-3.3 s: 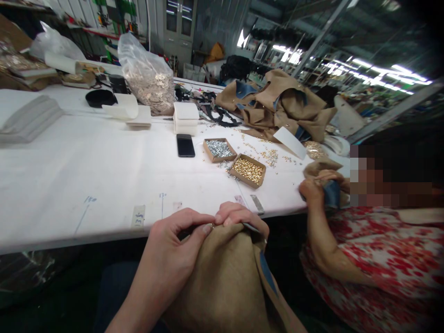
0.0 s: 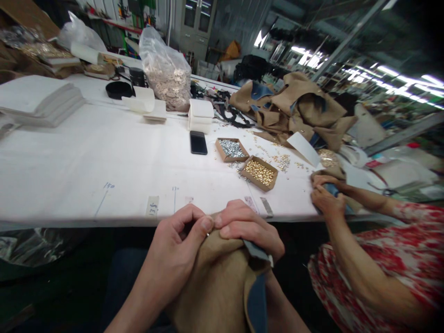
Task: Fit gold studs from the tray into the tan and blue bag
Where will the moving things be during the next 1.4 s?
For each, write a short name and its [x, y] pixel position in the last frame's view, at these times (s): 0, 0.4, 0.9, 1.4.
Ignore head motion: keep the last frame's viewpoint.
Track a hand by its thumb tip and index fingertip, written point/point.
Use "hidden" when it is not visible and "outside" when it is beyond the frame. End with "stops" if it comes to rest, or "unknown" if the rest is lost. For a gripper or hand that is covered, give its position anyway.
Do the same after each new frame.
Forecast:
tan and blue bag: [219, 282] [218, 279] [220, 282] [230, 290]
small gold stud: [208, 234] [210, 230] [210, 231] [218, 238]
left hand: [215, 217]/[208, 238] [210, 219]/[205, 241] [209, 221]/[203, 244] [213, 235]/[212, 260]
right hand: [229, 240]/[222, 237] [232, 235]/[223, 234] [230, 236]/[222, 235] [241, 242]/[231, 239]

